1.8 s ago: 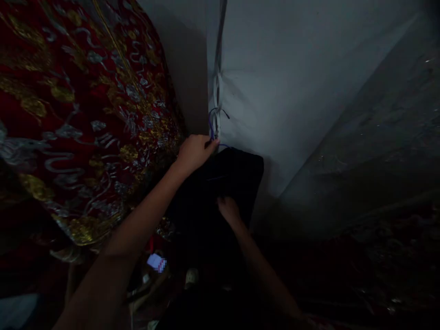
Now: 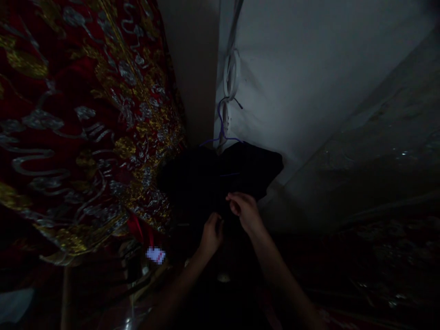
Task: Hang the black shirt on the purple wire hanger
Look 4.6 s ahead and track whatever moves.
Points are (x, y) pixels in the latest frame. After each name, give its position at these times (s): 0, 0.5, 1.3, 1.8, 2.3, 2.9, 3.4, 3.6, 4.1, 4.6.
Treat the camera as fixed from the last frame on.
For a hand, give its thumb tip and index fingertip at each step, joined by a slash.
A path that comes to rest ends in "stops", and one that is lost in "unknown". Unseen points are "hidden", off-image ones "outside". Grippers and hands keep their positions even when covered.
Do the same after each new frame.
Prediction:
black shirt: (219, 183) (222, 188) (222, 196) (231, 205) (232, 201) (224, 194) (227, 234) (233, 227) (235, 233) (224, 217)
left hand: (221, 222)/(224, 223) (215, 182)/(221, 171) (226, 181)/(226, 182) (237, 186)/(237, 186) (237, 182)/(236, 182) (174, 195)/(178, 201) (221, 213)/(224, 207) (212, 227)/(213, 228) (221, 254)/(216, 221) (179, 190)/(174, 200)
right hand: (228, 193)/(227, 199) (225, 178)/(225, 186) (229, 184)/(225, 190) (240, 186)/(239, 194) (236, 182)/(237, 192) (226, 208)/(228, 216) (228, 212)/(230, 221) (230, 186)/(219, 170) (237, 175)/(236, 181) (251, 176)/(256, 185)

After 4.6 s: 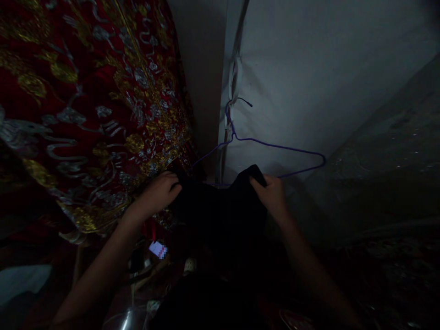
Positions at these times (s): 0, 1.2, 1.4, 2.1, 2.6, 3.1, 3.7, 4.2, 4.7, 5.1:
black shirt: (221, 215) (233, 202) (233, 205) (233, 205) (195, 242) (217, 199) (209, 189) (214, 194) (219, 194) (237, 185)
purple wire hanger: (234, 143) (224, 142) (225, 143) (197, 147) (226, 180) (228, 135) (234, 140) stops
left hand: (180, 186)/(175, 195) (184, 150)/(189, 146) (195, 148)/(203, 147) (204, 143)/(206, 140) (253, 178)/(259, 175) unknown

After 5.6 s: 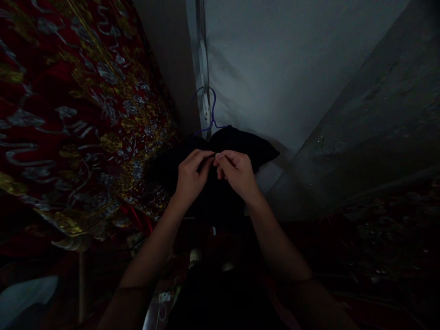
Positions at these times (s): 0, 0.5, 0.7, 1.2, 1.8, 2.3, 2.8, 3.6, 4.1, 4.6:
black shirt: (214, 176) (211, 175) (220, 183) (222, 235) (248, 244) (211, 209) (194, 195) (225, 197) (227, 190) (228, 189)
purple wire hanger: (212, 126) (212, 126) (212, 126) (212, 126) (212, 126) (212, 126) (212, 126) (215, 129) (213, 128) (232, 115)
left hand: (213, 162)/(216, 156) (158, 172)/(160, 179) (179, 186)/(178, 188) (220, 200)/(222, 200) (215, 239)/(212, 239) (173, 201)/(173, 207) (177, 164)/(180, 153) (170, 149)/(177, 149) (181, 150)/(183, 141) (192, 133)/(196, 125)
right hand: (216, 153)/(215, 166) (203, 191)/(204, 202) (215, 194)/(215, 204) (222, 214)/(216, 200) (267, 191)/(261, 177) (222, 159)/(224, 166) (218, 171)/(221, 179) (294, 149)/(293, 154) unknown

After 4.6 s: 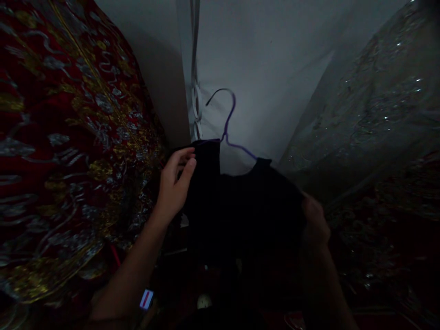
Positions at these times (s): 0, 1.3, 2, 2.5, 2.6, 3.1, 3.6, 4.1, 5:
black shirt: (230, 209) (210, 208) (207, 197) (199, 198) (199, 198) (200, 198) (197, 199) (202, 197) (209, 209)
purple wire hanger: (225, 140) (197, 149) (194, 154) stops
left hand: (194, 156)/(195, 149) (202, 150)/(199, 151) (206, 228)/(207, 226) (209, 228)/(211, 225) (209, 228)/(211, 224) (208, 229)/(209, 228) (213, 230)/(214, 232) (201, 180)/(205, 179) (172, 209)/(174, 211)
right hand: (298, 195)/(275, 186) (203, 203)/(205, 218) (205, 208)/(203, 219) (207, 212)/(211, 218) (208, 218)/(212, 216) (209, 222)/(211, 231) (213, 188)/(212, 195) (207, 180)/(204, 189) (212, 209)/(211, 214)

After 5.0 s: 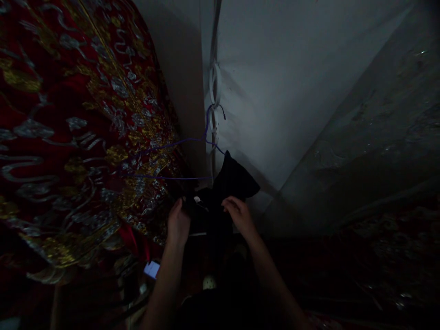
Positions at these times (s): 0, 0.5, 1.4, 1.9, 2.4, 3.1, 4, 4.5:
black shirt: (220, 202) (221, 235) (216, 209) (227, 200) (231, 197) (205, 228) (214, 221) (219, 200)
purple wire hanger: (205, 144) (205, 144) (205, 144) (211, 145) (211, 143) (189, 176) (209, 161) (218, 135)
left hand: (184, 199)/(186, 201) (215, 225)/(216, 225) (175, 176)/(179, 170) (175, 158)/(177, 155) (190, 152)/(191, 156) (199, 172)/(194, 177) (201, 161)/(201, 133) (212, 198)/(213, 183)
right hand: (223, 202)/(222, 207) (226, 194)/(219, 188) (249, 178)/(250, 182) (274, 167)/(278, 172) (276, 156)/(258, 166) (229, 284)/(200, 245) (271, 174)/(269, 183) (282, 153)/(275, 159)

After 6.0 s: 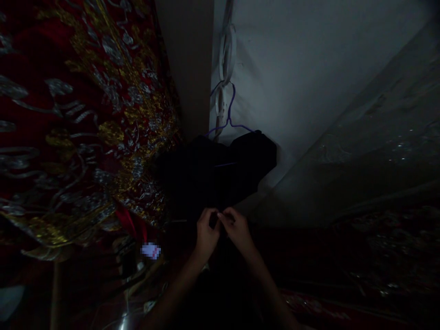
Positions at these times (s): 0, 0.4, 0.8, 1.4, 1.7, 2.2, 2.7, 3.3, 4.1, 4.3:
black shirt: (213, 179) (216, 180) (214, 181) (220, 180) (218, 173) (223, 212) (233, 226) (215, 197) (242, 187) (239, 182)
left hand: (219, 217)/(220, 214) (215, 218)/(218, 218) (209, 212)/(209, 210) (211, 145)/(212, 147) (156, 166)/(160, 170) (210, 193)/(210, 194) (219, 223)/(215, 230) (190, 159)/(193, 155) (202, 138)/(206, 130) (196, 138)/(197, 132)
right hand: (219, 215)/(221, 219) (219, 211)/(218, 217) (228, 149)/(226, 160) (222, 165)/(224, 175) (218, 187)/(219, 195) (220, 206)/(222, 198) (240, 186)/(229, 178) (243, 169)/(245, 176) unknown

